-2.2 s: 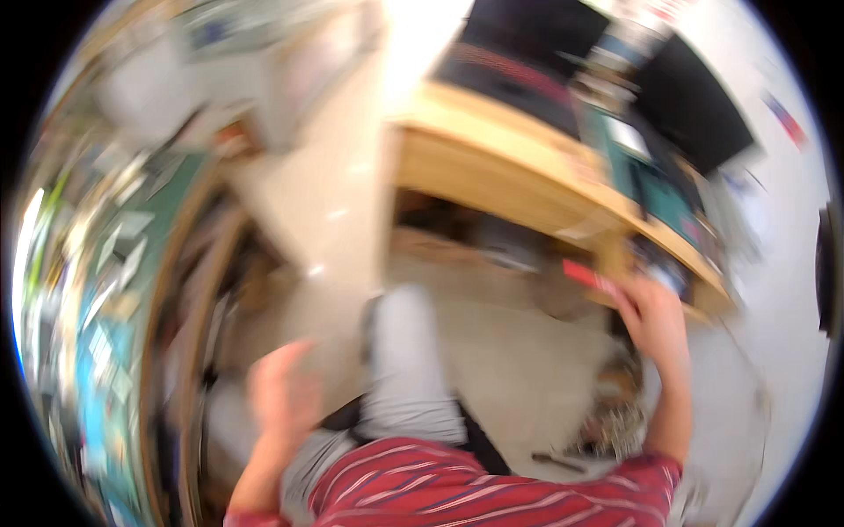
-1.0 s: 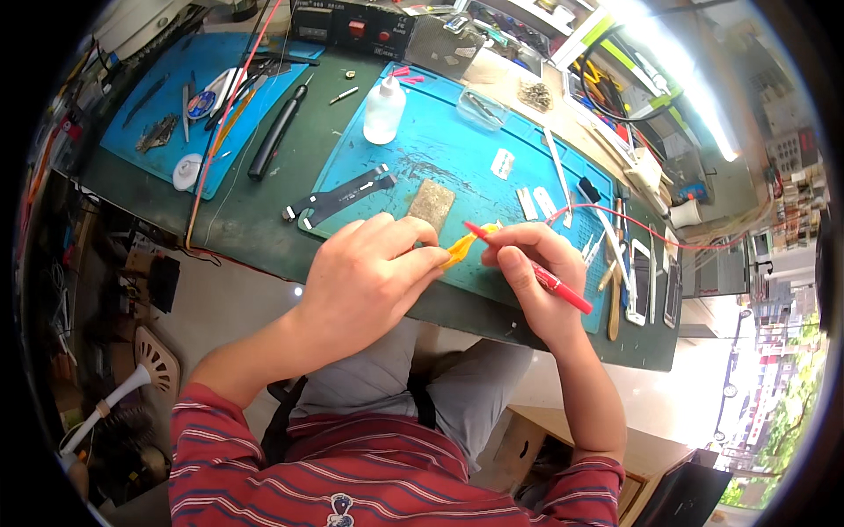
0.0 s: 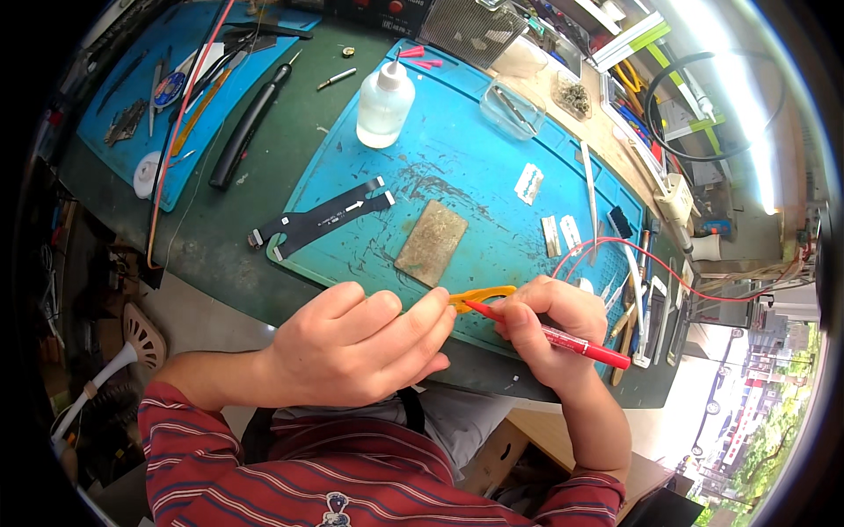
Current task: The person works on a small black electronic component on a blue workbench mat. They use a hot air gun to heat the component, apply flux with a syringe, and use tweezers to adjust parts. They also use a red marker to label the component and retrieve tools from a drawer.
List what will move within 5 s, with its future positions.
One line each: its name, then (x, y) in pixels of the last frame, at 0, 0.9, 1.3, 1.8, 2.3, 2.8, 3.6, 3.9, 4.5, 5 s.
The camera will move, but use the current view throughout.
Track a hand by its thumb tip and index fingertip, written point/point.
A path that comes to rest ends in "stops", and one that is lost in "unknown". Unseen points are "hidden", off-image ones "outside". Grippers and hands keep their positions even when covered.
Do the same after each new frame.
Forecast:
red marker pen: (549, 335) (552, 336) (551, 338) (552, 334) (588, 342) (508, 427) (444, 490) (455, 491) hidden hidden
red marker cap: hidden hidden hidden hidden (388, 317) (423, 393) (443, 462) (446, 474) hidden hidden
right hand: (493, 308)/(501, 311) (507, 300)/(505, 311) (499, 307)/(501, 312) (509, 300)/(504, 307) (564, 341)/(558, 313) (509, 423)/(487, 401) (457, 470)/(435, 478) (471, 504)/(467, 492) outside outside

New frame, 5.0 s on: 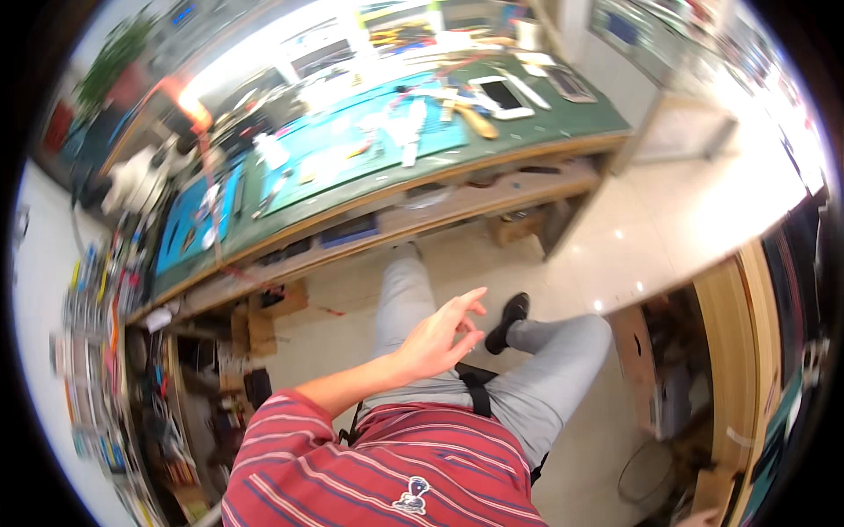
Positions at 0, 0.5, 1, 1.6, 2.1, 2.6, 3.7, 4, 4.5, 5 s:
orange flex cable: (334, 172) (334, 172) (333, 173) (314, 167) (250, 240) (257, 254) (221, 227) (154, 270) (121, 326) (177, 257)
black flex cable: (271, 200) (271, 200) (273, 206) (262, 211) (253, 235) (264, 247) (237, 214) (168, 279) (127, 319) (183, 252)
black flex cable: (173, 245) (173, 245) (173, 245) (173, 245) (173, 245) (173, 245) (184, 260) (193, 295) (133, 322) (187, 256)
left hand: (474, 336)/(480, 289) (266, 224)/(252, 211) (272, 232)/(258, 205) (255, 222)/(255, 214) (238, 245)/(249, 237) (229, 273)/(221, 257) (190, 264)/(189, 267) (203, 305)/(208, 306) (149, 323)/(157, 323) (164, 348)/(175, 350)
right hand: (715, 514)/(714, 524) (683, 415)/(699, 410) (367, 160)/(365, 152) (353, 155)/(354, 151) (276, 217)/(281, 214) (286, 223)/(287, 223) (270, 205)/(276, 207) (192, 257)/(200, 269) (148, 311)/(157, 312) (209, 257)/(217, 263)

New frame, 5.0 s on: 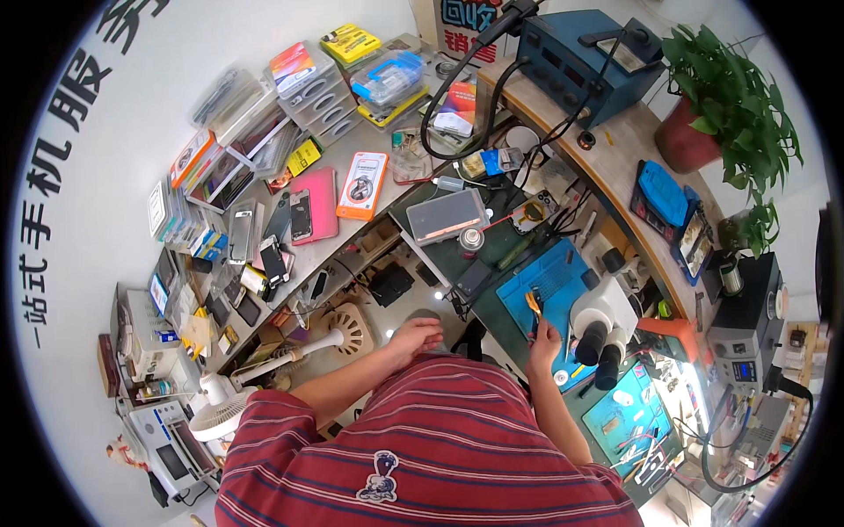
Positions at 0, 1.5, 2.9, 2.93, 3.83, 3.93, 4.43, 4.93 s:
orange and purple phone screen box: (455, 109) (406, 127) (399, 269) (400, 260) (432, 315) (433, 316) (427, 317) (434, 319)
left hand: (438, 327)/(438, 322) (414, 170)/(391, 138) (388, 290)/(373, 226) (392, 298)/(381, 231) (387, 359)/(408, 282) (380, 355)/(396, 265) (361, 370)/(370, 255) (379, 370)/(383, 260)
right hand: (541, 321)/(536, 322) (485, 370)/(492, 368) (470, 331)/(480, 314) (469, 331)/(481, 313) (430, 366)/(473, 291) (439, 365)/(482, 291) (456, 372)/(499, 292) (452, 374)/(499, 290)

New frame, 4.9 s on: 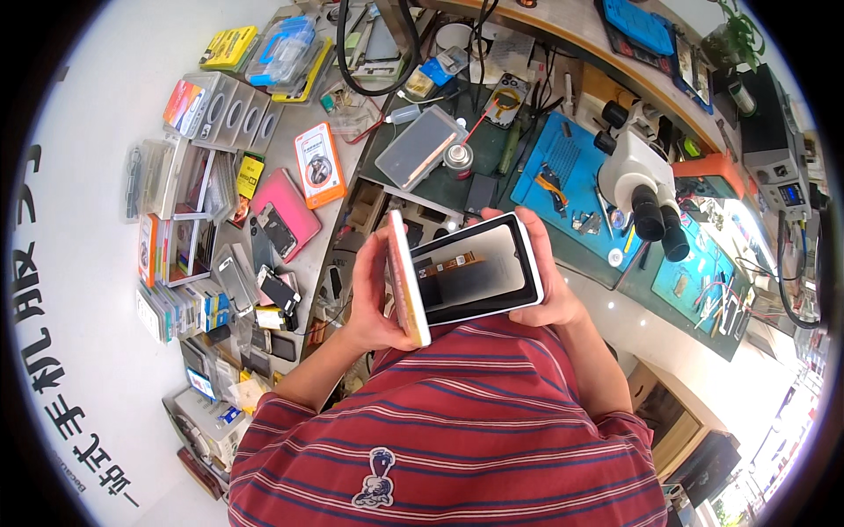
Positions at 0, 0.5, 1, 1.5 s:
orange and purple phone screen box: (462, 274) (468, 268) (434, 252) (372, 196)
left hand: (431, 350)/(370, 234) (462, 329)/(452, 237) (417, 262)/(380, 209) (334, 214)/(354, 217)
right hand: (511, 319)/(515, 199) (488, 320)/(495, 201) (468, 223)/(458, 219) (390, 199)/(391, 201)

